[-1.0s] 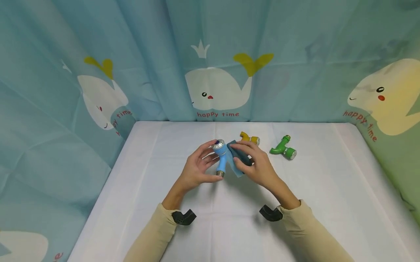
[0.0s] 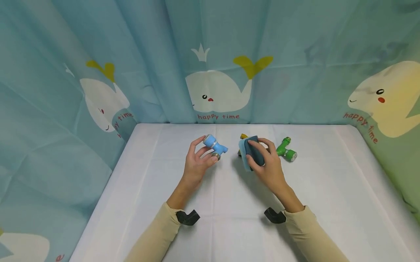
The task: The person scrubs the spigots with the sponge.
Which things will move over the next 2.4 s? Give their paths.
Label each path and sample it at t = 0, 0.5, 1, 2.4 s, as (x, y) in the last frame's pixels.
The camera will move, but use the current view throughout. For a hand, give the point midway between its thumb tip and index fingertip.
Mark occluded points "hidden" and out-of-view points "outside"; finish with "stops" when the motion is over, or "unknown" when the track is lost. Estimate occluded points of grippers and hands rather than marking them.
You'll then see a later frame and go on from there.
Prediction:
blue scrub sponge with dark handle: (251, 153) (273, 158) (281, 164) (318, 154)
left hand: (210, 148) (221, 140) (227, 142) (189, 145)
right hand: (248, 151) (270, 155) (280, 160) (317, 150)

